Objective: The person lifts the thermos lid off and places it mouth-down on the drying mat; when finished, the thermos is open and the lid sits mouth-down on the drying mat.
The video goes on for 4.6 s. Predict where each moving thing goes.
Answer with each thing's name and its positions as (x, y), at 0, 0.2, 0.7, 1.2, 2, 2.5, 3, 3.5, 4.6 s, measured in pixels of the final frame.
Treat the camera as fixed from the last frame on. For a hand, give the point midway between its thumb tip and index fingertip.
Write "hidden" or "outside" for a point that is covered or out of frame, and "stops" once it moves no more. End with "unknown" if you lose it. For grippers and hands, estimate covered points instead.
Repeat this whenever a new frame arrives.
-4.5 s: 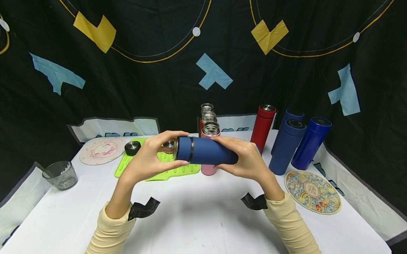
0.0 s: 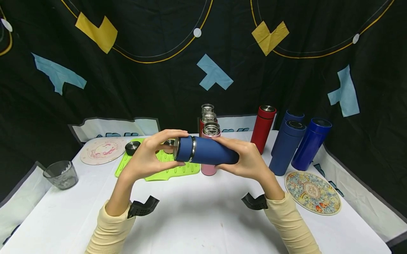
navy blue thermos body: (217, 152) (217, 149) (218, 144) (230, 133) (242, 130) (241, 133) (236, 137) (232, 134) (226, 129)
navy blue thermos lid: (182, 149) (180, 145) (177, 142) (175, 139) (177, 142) (182, 142) (187, 142) (191, 145) (191, 144)
left hand: (180, 150) (178, 146) (175, 142) (172, 139) (175, 142) (181, 142) (185, 142) stops
right hand: (210, 153) (212, 152) (216, 146) (226, 135) (238, 127) (237, 128) (232, 131) (231, 129) (223, 125)

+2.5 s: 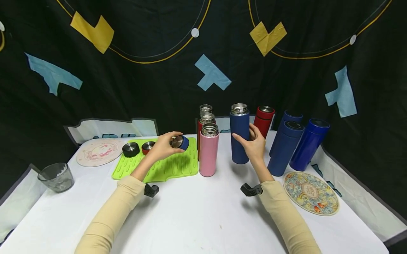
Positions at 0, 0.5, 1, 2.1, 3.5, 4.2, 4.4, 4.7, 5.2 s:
navy blue thermos body: (240, 133) (232, 138) (229, 135) (224, 129) stops
navy blue thermos lid: (180, 143) (185, 143) (189, 146) stops
left hand: (179, 143) (183, 142) (187, 145) (185, 144) (179, 155) (157, 165) (154, 166) (152, 168) (153, 171)
right hand: (235, 128) (230, 132) (229, 129) (221, 126) (225, 134) (240, 138) (246, 137) (253, 134) (255, 130)

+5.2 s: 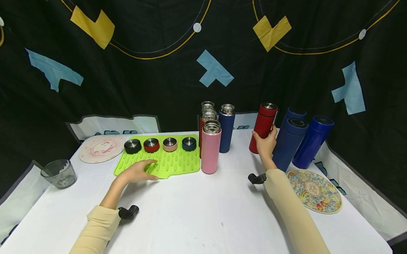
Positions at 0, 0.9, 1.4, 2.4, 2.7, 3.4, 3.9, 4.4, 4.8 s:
red thermos body: (262, 131) (261, 131) (256, 131) (236, 147) (224, 150) (210, 151) (213, 153) (220, 152) (224, 149)
red thermos lid: (268, 109) (266, 109) (261, 108) (236, 117) (213, 127) (178, 142) (180, 151) (184, 151) (183, 147)
left hand: (154, 168) (154, 168) (157, 156) (180, 135) (186, 136) (180, 143) (179, 152) (183, 152) (183, 149)
right hand: (258, 128) (256, 127) (251, 127) (232, 141) (219, 147) (201, 150) (203, 154) (209, 152) (211, 151)

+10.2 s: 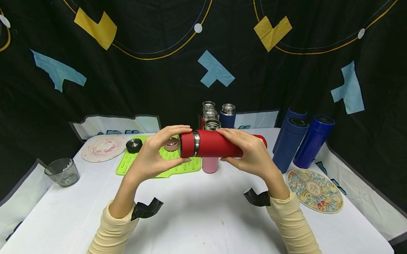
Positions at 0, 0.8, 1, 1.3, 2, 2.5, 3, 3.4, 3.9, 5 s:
red thermos body: (226, 144) (226, 143) (226, 144) (226, 144) (222, 138) (222, 135) (232, 134) (238, 134) (241, 136) (234, 139)
red thermos lid: (186, 144) (184, 142) (186, 141) (186, 140) (178, 134) (171, 137) (162, 142) (153, 146) (140, 149) (130, 156)
left hand: (184, 146) (182, 142) (182, 144) (181, 143) (172, 134) (167, 136) (159, 142) (151, 145) (139, 148) (130, 155)
right hand: (215, 146) (214, 145) (215, 146) (215, 145) (219, 142) (219, 138) (228, 135) (235, 133) (237, 132) (230, 136)

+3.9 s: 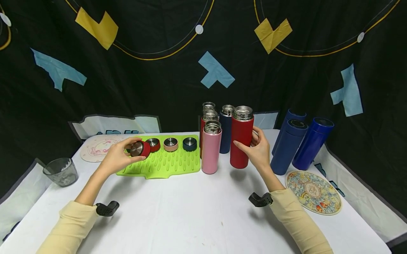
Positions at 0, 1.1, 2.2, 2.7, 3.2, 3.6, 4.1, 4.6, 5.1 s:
red thermos body: (241, 137) (234, 140) (229, 141) stops
red thermos lid: (140, 150) (129, 156) stops
left hand: (139, 148) (130, 155) (129, 155) (130, 153) (145, 163) (147, 168) stops
right hand: (238, 133) (230, 137) (225, 137) (225, 142) (230, 147) (243, 150) (278, 144) (291, 143) (284, 144)

